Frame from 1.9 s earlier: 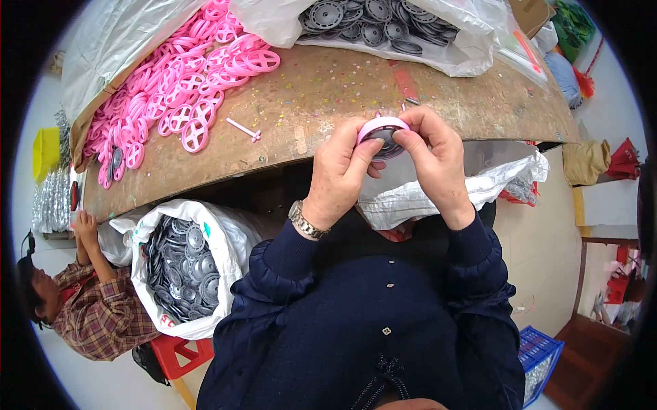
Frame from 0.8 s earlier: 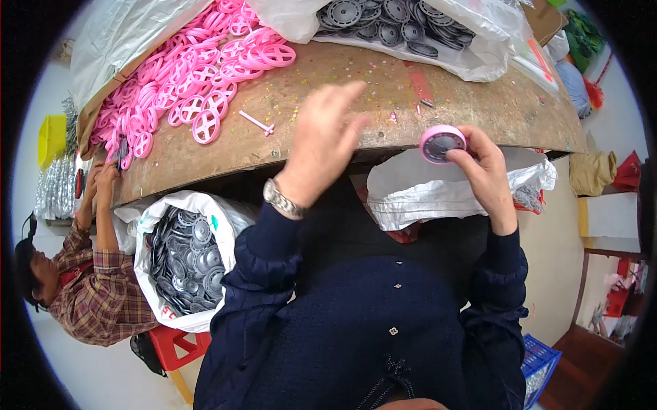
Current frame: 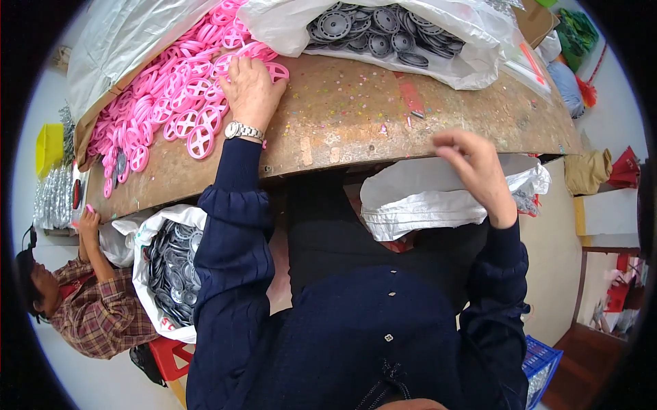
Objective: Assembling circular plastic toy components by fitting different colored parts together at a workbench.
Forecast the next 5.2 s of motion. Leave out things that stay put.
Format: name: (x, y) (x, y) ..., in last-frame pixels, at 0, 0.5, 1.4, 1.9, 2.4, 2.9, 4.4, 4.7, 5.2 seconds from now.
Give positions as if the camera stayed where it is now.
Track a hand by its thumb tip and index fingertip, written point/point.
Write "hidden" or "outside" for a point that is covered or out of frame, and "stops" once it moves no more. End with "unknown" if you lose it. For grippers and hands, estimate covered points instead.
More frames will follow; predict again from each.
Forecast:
pink spoked wheel ring: (272, 73) (288, 75) (351, 103) (376, 115) (389, 144) (398, 157) hidden hidden hidden
gray hubcap disc: hidden (421, 56) (409, 64) (394, 114) (385, 140) (393, 157) hidden hidden hidden
pink spoked wheel ring: hidden hidden (266, 79) (266, 79) (266, 79) (266, 79) (268, 78) (281, 82) (301, 100)
left hand: (281, 80)/(258, 67) (280, 84)/(274, 68) (338, 118)/(348, 99) (371, 141)/(361, 94) (374, 144)/(377, 121) (383, 153)/(384, 141) (282, 80)/(260, 58) (288, 91)/(276, 65) (305, 107)/(292, 76)
right hand: (442, 151)/(439, 140) (415, 58)/(422, 50) (416, 62)/(412, 65) (406, 107)/(402, 109) (395, 133)/(401, 124) (401, 153)/(399, 143) (449, 183)/(450, 170) (451, 91)/(448, 88) (411, 59)/(431, 59)

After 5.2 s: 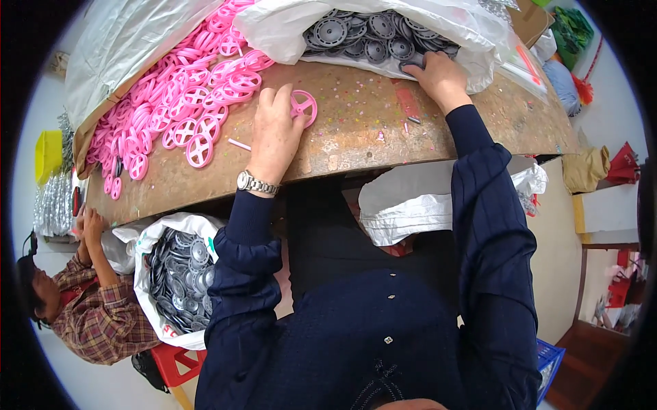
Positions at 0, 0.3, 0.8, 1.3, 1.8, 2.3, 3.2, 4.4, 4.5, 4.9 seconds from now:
pink spoked wheel ring: (300, 108) (314, 112) (329, 120) (348, 119) (372, 147) (382, 151) (393, 167) (401, 164) (405, 163) hidden
gray hubcap disc: (413, 65) (415, 67) (414, 63) (391, 107) (389, 145) (388, 147) (393, 174) (401, 169) (405, 169) hidden
left hand: (303, 114)/(290, 84) (317, 114)/(308, 97) (319, 115)/(316, 111) (341, 119)/(339, 112) (349, 147)/(363, 136) (372, 160)/(368, 131) (385, 165)/(384, 157) (387, 175)/(385, 131) (384, 170)/(382, 128) (264, 79)/(236, 70)
right hand: (408, 64)/(428, 63) (410, 64)/(428, 57) (406, 65)/(422, 54) (399, 104)/(399, 100) (402, 131)/(394, 132) (396, 142)/(398, 133) (398, 165)/(395, 157) (412, 171)/(410, 156) (417, 171)/(414, 155) (447, 199)/(448, 186)

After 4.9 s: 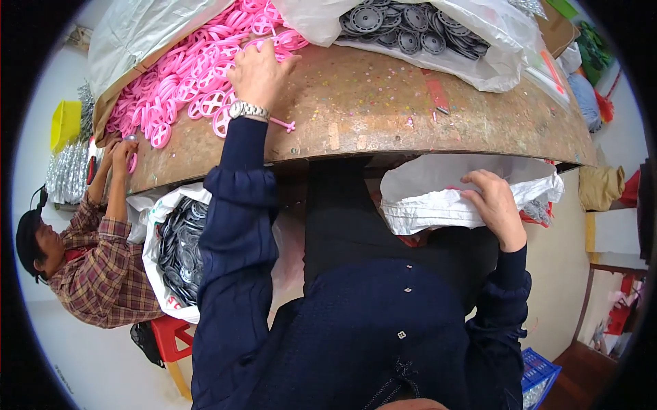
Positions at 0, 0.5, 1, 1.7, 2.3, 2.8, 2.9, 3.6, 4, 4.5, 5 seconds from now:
pink spoked wheel ring: hidden (294, 60) (364, 99) (378, 106) (366, 106) (366, 107) (370, 105) (391, 110) (407, 123) (414, 134) (415, 135)
gray hubcap disc: (432, 43) (432, 43) (432, 43) (432, 43) (432, 43) (430, 45) (434, 47) (398, 109) (408, 127) (415, 138) (415, 139)
left hand: (297, 59)/(270, 48) (290, 68)/(283, 60) (350, 105)/(358, 88) (351, 97)/(378, 100) (357, 103)/(362, 94) (357, 103)/(359, 98) (359, 102)/(361, 98) (384, 114)/(385, 104) (394, 129)/(398, 113) (407, 135)/(407, 119) (404, 149)/(408, 118)
right hand: (468, 192)/(469, 180) (450, 180)/(449, 169) (403, 106)/(401, 101) (392, 100)/(392, 88) (435, 57)/(440, 51) (430, 45)/(447, 41) (435, 46)/(451, 44) (410, 109)/(419, 105) (419, 128)/(417, 117) (420, 137)/(420, 130) (416, 144)/(419, 134)

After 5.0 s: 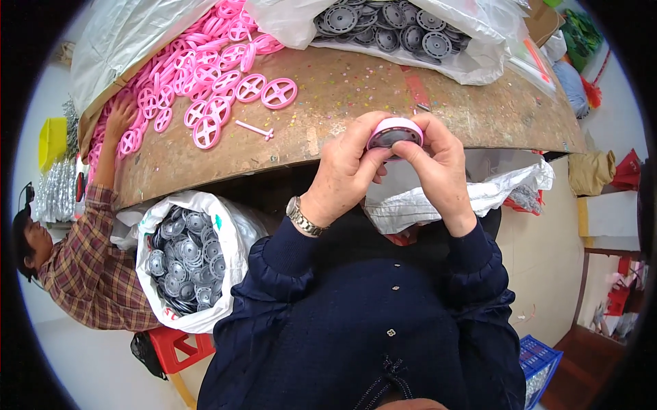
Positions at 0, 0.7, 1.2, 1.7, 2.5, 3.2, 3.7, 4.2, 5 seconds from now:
pink spoked wheel ring: (278, 93) (282, 90) (288, 91) (347, 112) (344, 109) (345, 109) (361, 122) (382, 129) (385, 136)
gray hubcap disc: (436, 44) (436, 44) (436, 44) (436, 44) (438, 46) (396, 66) (361, 118) (382, 134) (385, 138)
left hand: (384, 150)/(387, 118) (294, 96)/(273, 81) (304, 101)/(293, 89) (323, 101)/(335, 100) (328, 107)/(338, 103) (325, 102)/(340, 105) (350, 115)/(360, 112) (370, 136)/(374, 119) (385, 152)/(377, 114)
right hand: (396, 144)/(399, 134) (455, 184)/(458, 170) (401, 157)/(398, 144) (362, 103)/(361, 93) (443, 46)/(456, 40) (418, 71)/(418, 63) (394, 136)/(386, 129) (393, 136)/(390, 116) (388, 140)/(389, 128)

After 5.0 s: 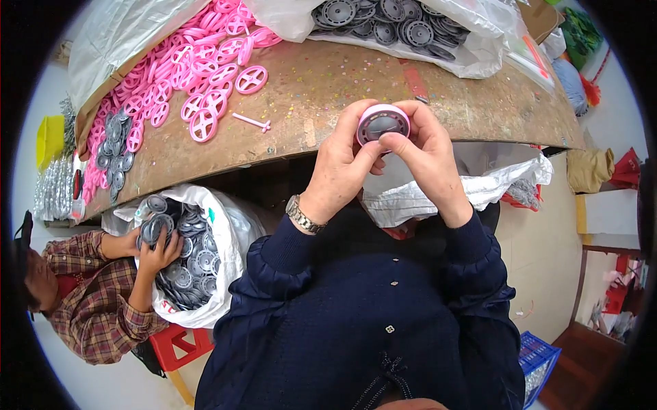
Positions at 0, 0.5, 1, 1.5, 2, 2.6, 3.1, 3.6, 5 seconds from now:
pink spoked wheel ring: (383, 126) (405, 133) hidden hidden hidden hidden hidden hidden hidden
gray hubcap disc: (383, 128) (402, 139) hidden hidden hidden hidden hidden hidden hidden
pink spoked wheel ring: (250, 79) (250, 79) (253, 77) (260, 79) (320, 88) (365, 100) (374, 117) (383, 129) (440, 160)
gray hubcap disc: hidden hidden hidden hidden (443, 48) (380, 98) (375, 121) (384, 136) (439, 162)
left hand: (383, 142)/(375, 104) (377, 145)/(375, 103) (268, 81)/(251, 70) (267, 82)/(260, 80) (302, 86)/(308, 87) (349, 97)/(354, 95) (364, 119)/(367, 109) (376, 131)/(375, 117) (221, 116)/(188, 107)
right hand: (386, 130)/(387, 119) (409, 143)/(411, 131) (464, 173)/(468, 160) (443, 101)/(443, 94) (442, 52)/(446, 49) (402, 93)/(403, 96) (390, 117)/(388, 107) (395, 130)/(393, 124) (469, 159)/(471, 148)

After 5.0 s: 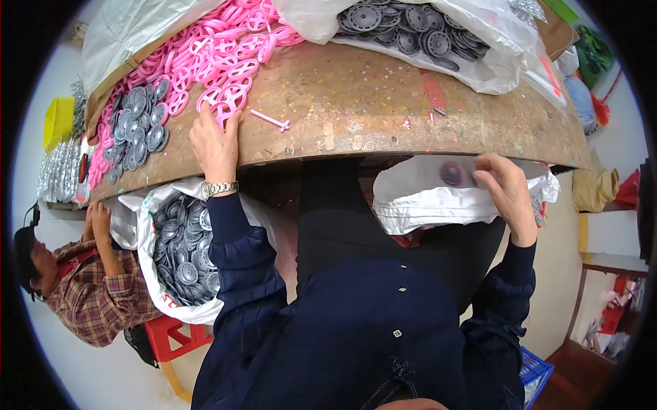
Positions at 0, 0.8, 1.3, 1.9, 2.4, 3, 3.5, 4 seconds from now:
pink spoked wheel ring: (221, 115) (356, 105) (365, 106) (396, 123) (401, 133) (407, 134) (428, 153) hidden
gray hubcap disc: hidden (442, 50) (404, 84) (392, 126) (400, 137) (405, 135) (426, 157) hidden
left hand: (239, 111)/(206, 100) (365, 125)/(345, 74) (375, 125)/(352, 71) (397, 145)/(397, 84) (396, 141)/(395, 120) (398, 147)/(395, 109) (401, 147)/(408, 125) (280, 85)/(270, 68)
right hand: (483, 174)/(484, 163) (442, 47)/(451, 36) (429, 86)/(432, 82) (413, 130)/(412, 112) (406, 135)/(407, 124) (409, 136)/(411, 125) (434, 155)/(431, 149) (485, 118)/(485, 115)

